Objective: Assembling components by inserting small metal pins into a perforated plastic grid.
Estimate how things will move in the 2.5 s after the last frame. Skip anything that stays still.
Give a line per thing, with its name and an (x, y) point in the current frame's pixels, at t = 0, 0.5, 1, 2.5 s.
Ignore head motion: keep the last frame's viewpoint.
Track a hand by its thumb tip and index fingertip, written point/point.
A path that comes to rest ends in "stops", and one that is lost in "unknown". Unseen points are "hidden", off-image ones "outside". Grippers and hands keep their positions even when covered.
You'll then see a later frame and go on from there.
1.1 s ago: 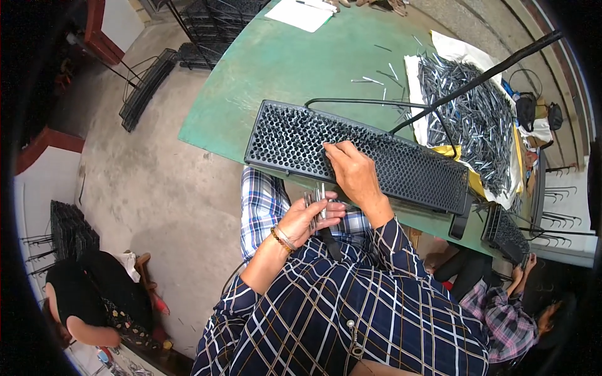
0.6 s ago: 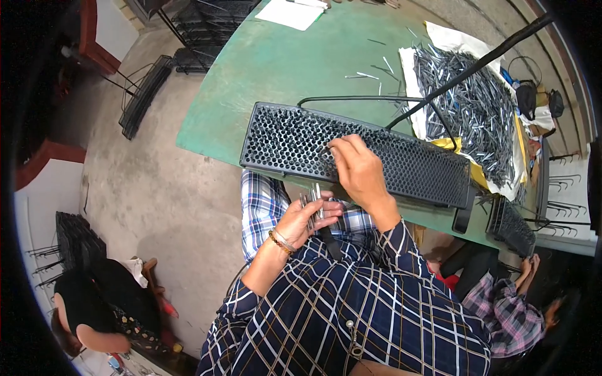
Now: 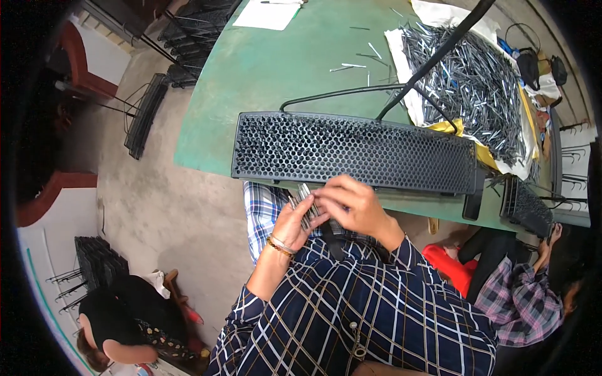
left hand: (310, 196)/(317, 193) (312, 199)/(320, 197) (316, 201)/(325, 197) (320, 204)/(328, 201)
right hand: (326, 202)/(322, 192) (320, 165)/(314, 158) (320, 159)/(316, 151) (320, 175)/(317, 167)

